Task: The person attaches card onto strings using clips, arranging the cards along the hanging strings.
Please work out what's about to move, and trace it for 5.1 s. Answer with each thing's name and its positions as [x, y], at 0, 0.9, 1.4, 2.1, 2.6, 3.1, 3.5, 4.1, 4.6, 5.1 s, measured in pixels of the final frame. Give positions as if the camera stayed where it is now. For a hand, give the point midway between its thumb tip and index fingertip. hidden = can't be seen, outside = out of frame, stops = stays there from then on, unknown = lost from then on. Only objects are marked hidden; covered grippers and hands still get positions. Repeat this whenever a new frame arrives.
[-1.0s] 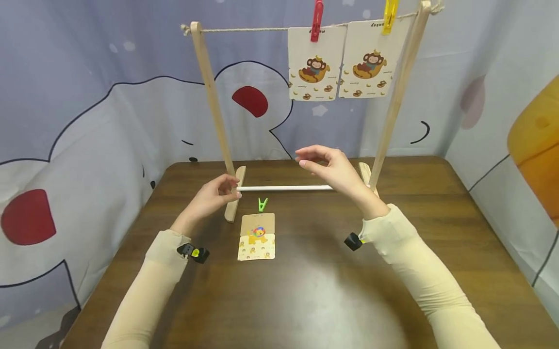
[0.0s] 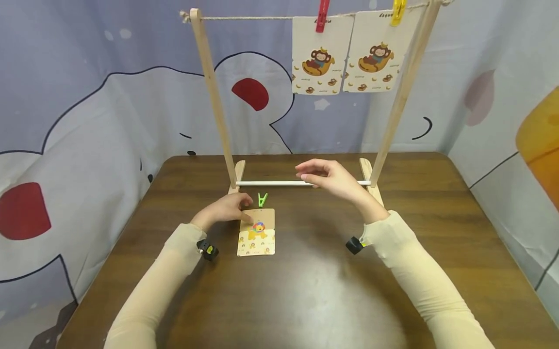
tan lion card: [257, 232] [257, 232] [242, 214] [238, 207] [240, 209] [239, 209] [240, 205] [242, 197] [239, 161] [248, 115]
green clothespin: [262, 200] [262, 200] [262, 200] [262, 200] [262, 200] [263, 197] [265, 197] [280, 183] [290, 186] [296, 191]
left hand: [251, 211] [248, 214] [235, 200] [232, 200] [232, 199] [230, 198] [230, 194] [232, 185] [229, 150] [237, 105]
right hand: [295, 174] [290, 181] [284, 183] [271, 193] [265, 193] [266, 198] [269, 199] [280, 183] [288, 185] [293, 189]

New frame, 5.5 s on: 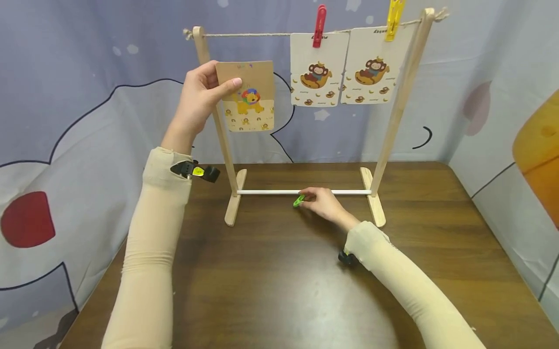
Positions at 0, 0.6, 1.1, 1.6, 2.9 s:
tan lion card: [247, 97] [252, 77] [253, 75] [254, 75] hidden
green clothespin: [299, 202] [304, 204] [305, 206] [300, 183] hidden
left hand: [237, 81] [239, 58] stops
right hand: [296, 198] [301, 201] [303, 203] [299, 180] unknown

